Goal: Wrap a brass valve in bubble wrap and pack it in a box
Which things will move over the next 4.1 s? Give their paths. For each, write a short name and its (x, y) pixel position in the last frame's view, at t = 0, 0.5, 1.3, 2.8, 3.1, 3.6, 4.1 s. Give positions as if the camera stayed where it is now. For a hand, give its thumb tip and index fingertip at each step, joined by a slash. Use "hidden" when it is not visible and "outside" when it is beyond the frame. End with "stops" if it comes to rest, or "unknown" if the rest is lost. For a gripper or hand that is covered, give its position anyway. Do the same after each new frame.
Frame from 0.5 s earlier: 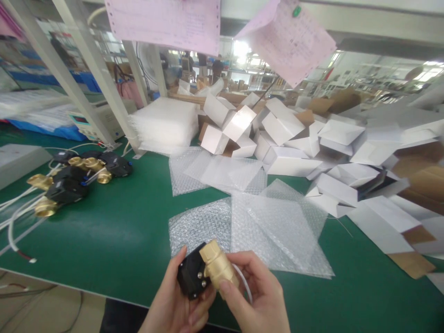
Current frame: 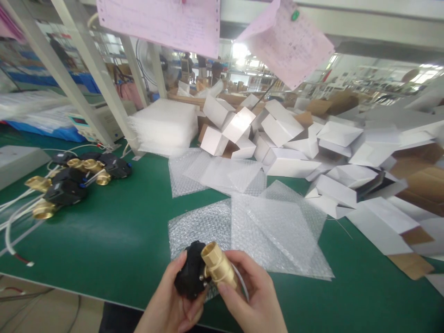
brass valve with black actuator and white cable: (204, 269) (195, 273) (183, 262) (185, 258) (190, 268) (187, 265) (184, 263)
left hand: (194, 254)/(207, 269) (201, 278)/(193, 248) (201, 268)/(178, 246) (181, 248)/(187, 242) (188, 254)/(191, 254) (181, 254)/(187, 254) (176, 252)/(182, 252)
right hand: (219, 283)/(217, 261) (216, 288)/(213, 258) (203, 310)/(201, 324) (212, 287)/(198, 283) (216, 259)/(212, 285) (202, 255)/(208, 264) (197, 246)/(198, 261)

